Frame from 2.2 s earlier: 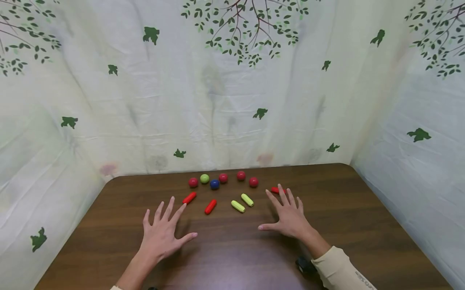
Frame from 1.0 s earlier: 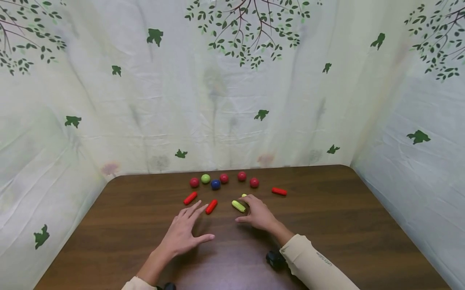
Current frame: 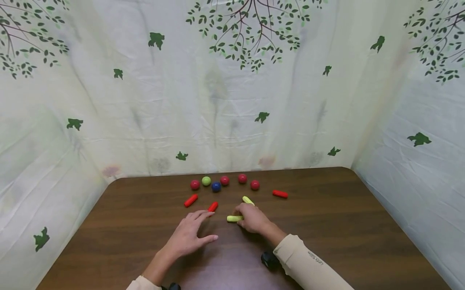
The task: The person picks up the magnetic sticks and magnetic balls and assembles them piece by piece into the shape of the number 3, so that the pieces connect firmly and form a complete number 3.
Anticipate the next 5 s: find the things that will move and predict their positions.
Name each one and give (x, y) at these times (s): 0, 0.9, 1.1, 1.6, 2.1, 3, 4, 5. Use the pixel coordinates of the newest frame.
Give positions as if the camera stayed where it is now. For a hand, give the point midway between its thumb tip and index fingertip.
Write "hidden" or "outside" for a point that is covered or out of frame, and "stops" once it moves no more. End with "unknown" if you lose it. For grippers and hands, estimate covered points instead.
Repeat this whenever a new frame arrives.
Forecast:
yellow magnetic stick: (235, 218) (235, 235) (236, 240) (235, 253) (234, 259) (233, 260) hidden (233, 260)
left hand: (209, 224) (221, 239) (224, 244) (224, 257) (224, 262) (224, 264) unknown
right hand: (229, 220) (230, 237) (232, 241) (233, 254) (233, 261) (232, 258) (252, 193) (244, 186)

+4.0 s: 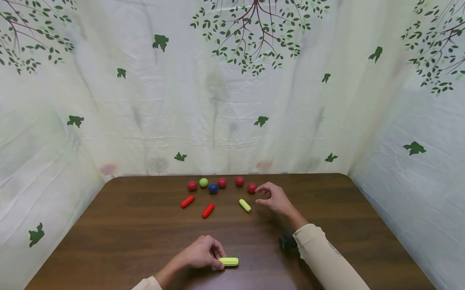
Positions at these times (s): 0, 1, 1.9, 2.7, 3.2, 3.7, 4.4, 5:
red magnetic ball: (251, 188) (252, 188) (250, 188) (257, 213) (256, 230) (254, 244) (249, 255) (247, 256)
right hand: (249, 196) (242, 189) (241, 191) (248, 213) (248, 229) (246, 244) (241, 253) (239, 255)

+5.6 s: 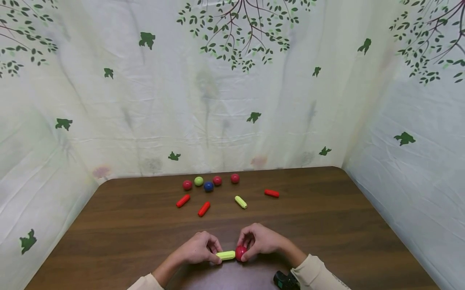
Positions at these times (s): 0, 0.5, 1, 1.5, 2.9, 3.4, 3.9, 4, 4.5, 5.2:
red magnetic ball: (187, 185) (187, 185) (187, 185) (187, 185) (187, 185) (187, 185) (188, 185) (187, 184) (182, 184) (174, 193)
left hand: (215, 260) (216, 259) (216, 259) (216, 258) (185, 195) (180, 181) (183, 184) (183, 185) (179, 185) (171, 193)

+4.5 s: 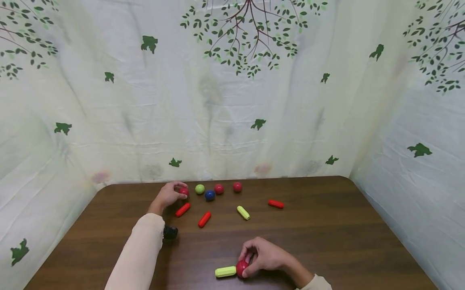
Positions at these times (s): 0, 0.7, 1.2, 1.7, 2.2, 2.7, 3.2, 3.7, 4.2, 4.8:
red magnetic ball: (183, 192) (174, 202) (176, 223) (187, 247) (196, 263) (201, 270) (206, 273) stops
left hand: (180, 192) (171, 202) (174, 222) (184, 245) (192, 264) (197, 270) (201, 274) (204, 275) (212, 273) (222, 273)

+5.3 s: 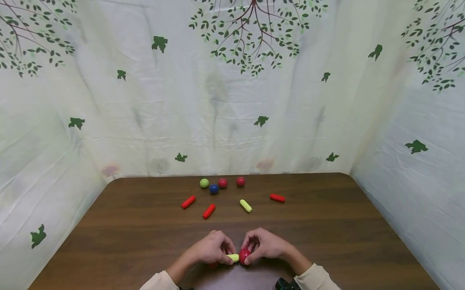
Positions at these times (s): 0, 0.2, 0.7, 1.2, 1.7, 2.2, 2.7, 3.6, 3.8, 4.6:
yellow magnetic stick: (246, 206) (246, 206) (246, 206) (246, 206) (245, 205) (246, 205) (248, 209) (246, 228) (246, 231) (245, 237)
right hand: (237, 255) (237, 255) (238, 235) (238, 206) (234, 204) (236, 204) (239, 206) (237, 223) (237, 226) (236, 233)

